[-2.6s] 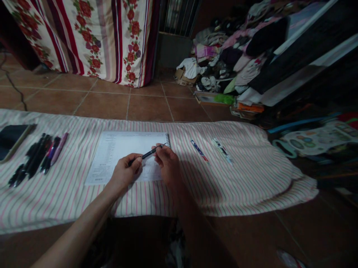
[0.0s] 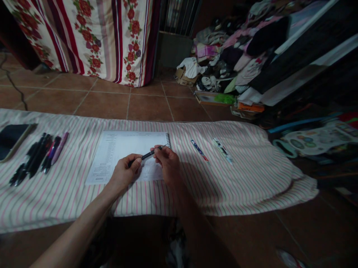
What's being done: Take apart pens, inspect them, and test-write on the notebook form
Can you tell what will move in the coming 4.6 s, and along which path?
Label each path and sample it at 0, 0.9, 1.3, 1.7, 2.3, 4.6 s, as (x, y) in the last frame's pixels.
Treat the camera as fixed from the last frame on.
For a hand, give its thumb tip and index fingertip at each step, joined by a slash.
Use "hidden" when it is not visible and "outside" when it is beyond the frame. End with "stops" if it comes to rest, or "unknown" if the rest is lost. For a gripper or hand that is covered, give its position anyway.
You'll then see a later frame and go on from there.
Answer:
right hand: (155, 149)/(155, 148) (156, 148)/(154, 147) (156, 148)/(156, 149) (155, 149)/(154, 144) (156, 149)/(154, 144) (162, 145)/(162, 146)

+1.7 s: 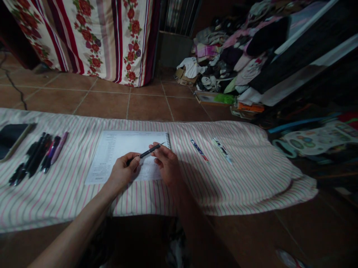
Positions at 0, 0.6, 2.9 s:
black retractable pen: (145, 153) (146, 154) (153, 152)
right hand: (155, 149)/(154, 144) (156, 149)/(154, 144) (163, 145)/(162, 146)

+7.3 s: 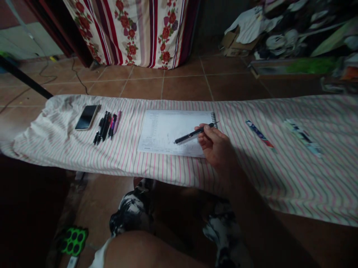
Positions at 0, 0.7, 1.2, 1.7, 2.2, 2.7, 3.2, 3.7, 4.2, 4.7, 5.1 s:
black retractable pen: (194, 133) (196, 133) (191, 134) (185, 131) (181, 131) (179, 132) (175, 131) (178, 136) (182, 136) stops
small silver pen tip cone: hidden hidden hidden hidden (204, 132) (205, 131) (208, 125) (208, 128) (204, 130) (202, 131) (201, 132)
right hand: (204, 126)/(203, 127) (206, 125)/(201, 127) (200, 126)/(194, 128) (206, 126)/(204, 126) (211, 133)/(206, 129) (207, 133)/(203, 131) (211, 126)/(207, 124) (213, 127)/(208, 124) (209, 130)/(203, 128) (206, 131)/(200, 129) (206, 131)/(199, 129)

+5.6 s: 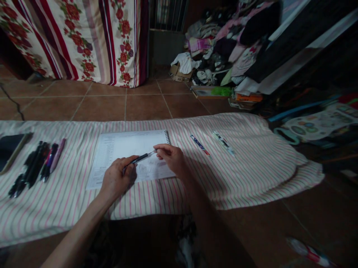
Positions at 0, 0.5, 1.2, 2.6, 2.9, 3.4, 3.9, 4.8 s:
black retractable pen: (138, 159) (138, 160) (139, 160) (141, 160) (142, 159) (144, 159) (143, 151) (136, 158)
left hand: (132, 164)/(137, 157) (133, 164)/(138, 157) (135, 165)/(140, 158) (135, 165)/(140, 158) (133, 165)/(140, 158) (134, 165)/(141, 157) (138, 156)/(143, 149) (147, 164)/(142, 158)
right hand: (158, 150)/(154, 148) (157, 151)/(152, 149) (153, 155)/(149, 153) (154, 157)/(150, 157) (154, 157)/(151, 158) (154, 154)/(156, 162) (155, 143)/(152, 140) (152, 149)/(151, 150)

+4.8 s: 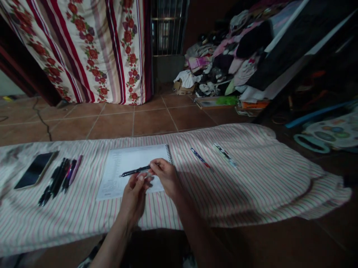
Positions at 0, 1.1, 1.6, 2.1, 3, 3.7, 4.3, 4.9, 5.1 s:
black retractable pen: (138, 171) (131, 165) (128, 165) (128, 166) (129, 166) stops
left hand: (146, 176)/(143, 171) (136, 164)/(137, 161) (130, 165)/(130, 163) (131, 165)/(131, 163) (132, 165)/(132, 164) (134, 164)/(135, 163) (135, 164)/(135, 162) (136, 163)/(136, 162) (138, 162)/(137, 161)
right hand: (150, 162)/(151, 163) (149, 161)/(147, 161) (144, 161)/(145, 157) (146, 163)/(145, 162) (148, 161)/(147, 160) (149, 163)/(147, 164) (147, 162)/(147, 162) stops

